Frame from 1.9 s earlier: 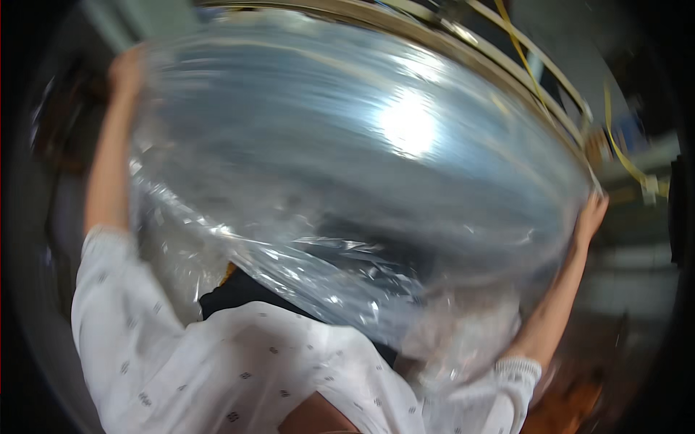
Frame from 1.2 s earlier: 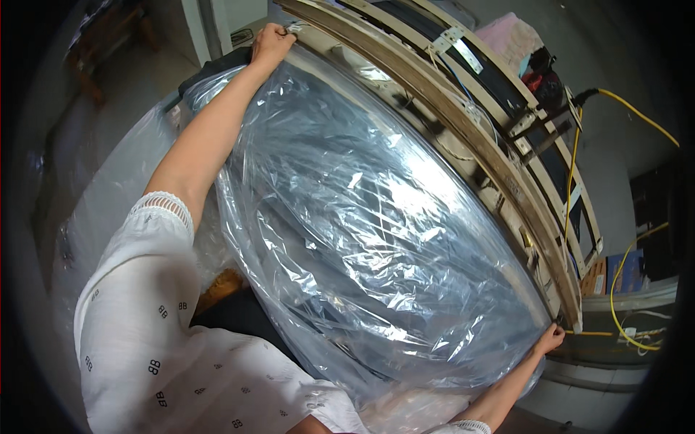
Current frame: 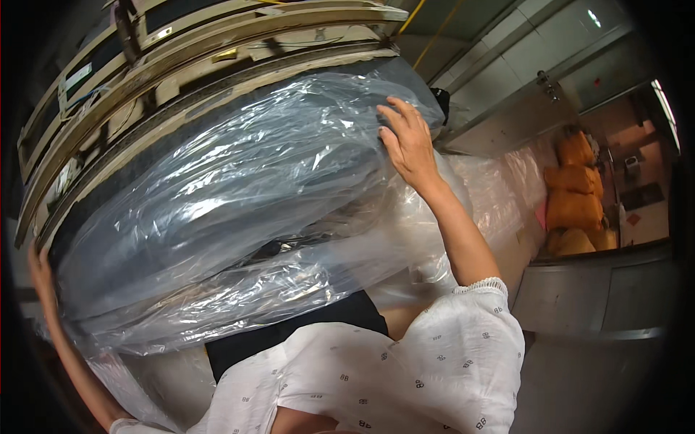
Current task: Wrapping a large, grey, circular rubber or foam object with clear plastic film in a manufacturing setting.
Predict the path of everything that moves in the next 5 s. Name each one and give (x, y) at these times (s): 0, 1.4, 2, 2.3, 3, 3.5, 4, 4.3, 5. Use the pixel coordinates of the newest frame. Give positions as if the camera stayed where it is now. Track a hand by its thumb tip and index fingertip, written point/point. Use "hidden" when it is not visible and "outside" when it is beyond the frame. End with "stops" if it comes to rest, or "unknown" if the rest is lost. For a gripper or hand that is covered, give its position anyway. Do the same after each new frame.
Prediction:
clear plastic film sheet: (244, 206) (259, 217) (208, 216) (207, 205) (201, 205) (195, 233) (170, 251) (161, 232) (120, 317)
right hand: (381, 129)/(379, 107) (356, 82)/(372, 73) (339, 37)/(343, 35) (336, 44)/(339, 44) (348, 35)/(358, 42) (393, 68)/(398, 66) (251, 188)/(225, 172) (283, 146)/(269, 119) (202, 197)/(198, 175)

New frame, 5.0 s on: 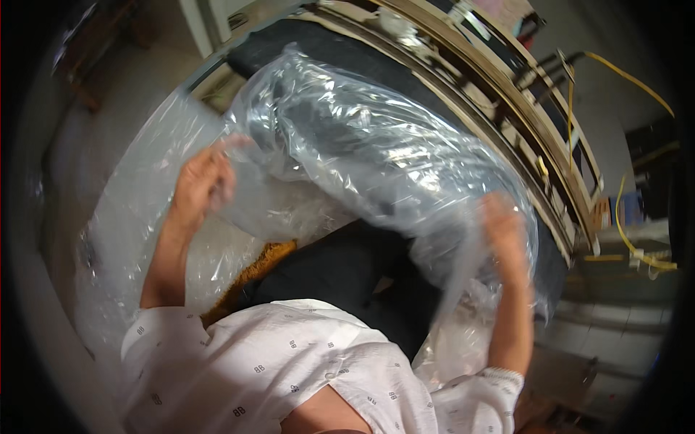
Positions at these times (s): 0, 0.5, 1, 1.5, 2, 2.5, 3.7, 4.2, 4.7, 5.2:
clear plastic film sheet: (369, 163) (494, 237) (527, 260) (516, 246) (463, 244) (404, 264) (446, 232) (389, 203) (381, 189) (375, 182)
left hand: (224, 162)/(244, 151) (429, 312)/(458, 317) (497, 251)/(516, 235) (472, 248)/(492, 243) (130, 48)/(135, 43) (254, 26)/(255, 24) (264, 29)/(261, 29) (304, 19)/(300, 21) stops
right hand: (488, 215)/(491, 202) (531, 265)/(523, 236) (492, 276)/(495, 262) (492, 271)/(496, 258) (478, 275)/(489, 274) (475, 373)/(477, 372) (558, 279)/(557, 282) (501, 209)/(494, 206) (267, 184)/(275, 158) (440, 265)/(422, 247)

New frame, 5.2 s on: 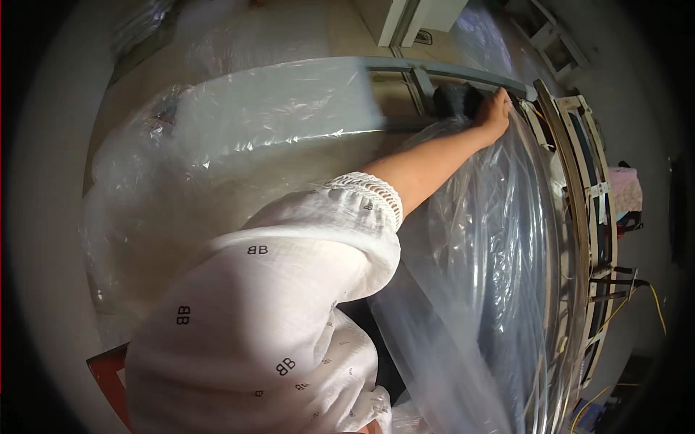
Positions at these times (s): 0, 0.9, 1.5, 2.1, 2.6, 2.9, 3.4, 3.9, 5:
clear plastic film sheet: (478, 277) (506, 380) (465, 342) (459, 347) (486, 327) (483, 292) (487, 284) (489, 281) (488, 341)
left hand: (510, 105)/(506, 101) (513, 129)/(510, 124) (449, 54)/(446, 47) (400, 14)/(402, 11) (487, 79)/(485, 70) (513, 101)/(510, 100) (515, 106)/(508, 99) (516, 100)/(502, 99) (528, 118)/(534, 109)

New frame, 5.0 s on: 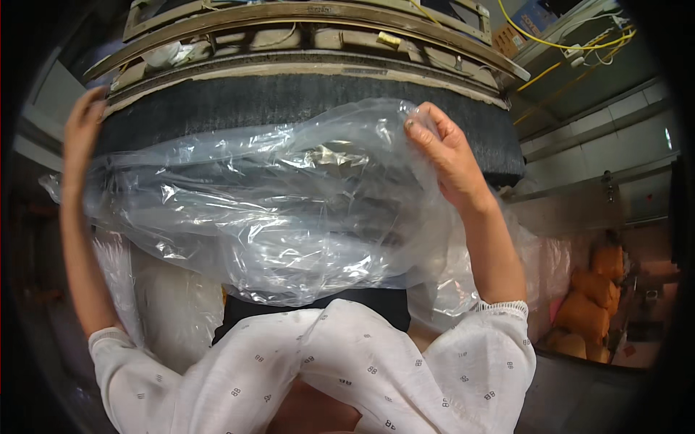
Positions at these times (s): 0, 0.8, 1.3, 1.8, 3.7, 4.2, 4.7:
clear plastic film sheet: (277, 206) (320, 240) (275, 248) (334, 189) (179, 238) (263, 207) (348, 197)
left hand: (88, 112)/(87, 98) (83, 263)/(84, 267) (45, 251)/(45, 252) (99, 146)/(96, 154) (104, 110)/(103, 114) (98, 126)/(97, 129) (117, 119)/(114, 124)
right hand: (409, 126)/(407, 129) (395, 233)/(402, 229) (459, 263)/(462, 260) (564, 127)/(562, 117) (202, 367)/(189, 350) (423, 221)/(415, 206) (531, 231)/(517, 212)

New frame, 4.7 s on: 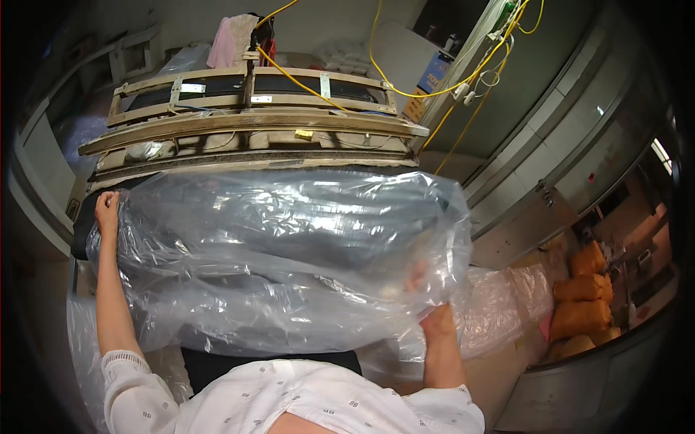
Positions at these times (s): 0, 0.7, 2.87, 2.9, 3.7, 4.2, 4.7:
clear plastic film sheet: (288, 260) (283, 248) (249, 244) (251, 243) (254, 246) (262, 252) (312, 267)
left hand: (117, 190)/(114, 193) (87, 216)/(85, 216) (93, 174)/(92, 174) (93, 173)/(93, 173) (75, 180)/(75, 182) (60, 182)/(58, 173) (309, 188)/(307, 191)
right hand: (457, 262)/(444, 251) (413, 216)/(415, 205) (396, 156)/(397, 157) (395, 157)/(398, 158) (402, 153)/(408, 159) (377, 176)/(377, 184) (406, 252)/(414, 249)

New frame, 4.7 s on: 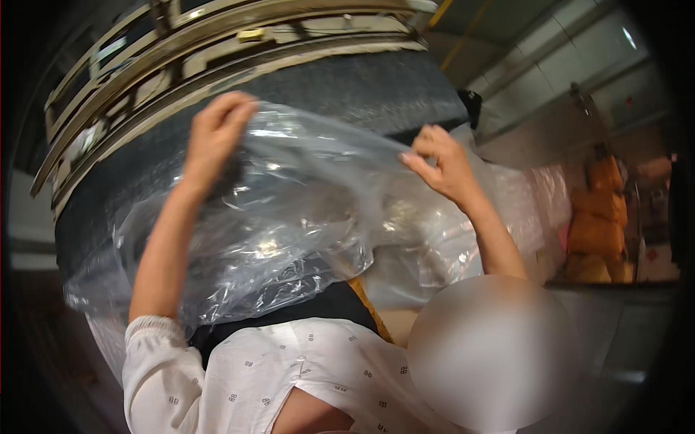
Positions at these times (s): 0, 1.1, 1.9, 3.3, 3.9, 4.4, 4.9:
clear plastic film sheet: (277, 217) (259, 211) (160, 245) (253, 180) (257, 192) (259, 193) (246, 224)
left hand: (247, 111)/(249, 114) (64, 271)/(65, 268) (62, 205)/(67, 205) (66, 214)/(68, 213) (67, 247)/(66, 245) (63, 256)/(62, 251) (48, 333)/(45, 327)
right hand: (409, 169)/(421, 163) (415, 68)/(422, 54) (186, 265)/(165, 249) (497, 82)/(490, 84) (388, 78)/(406, 81) (376, 69)/(383, 70) (344, 80)/(352, 75)

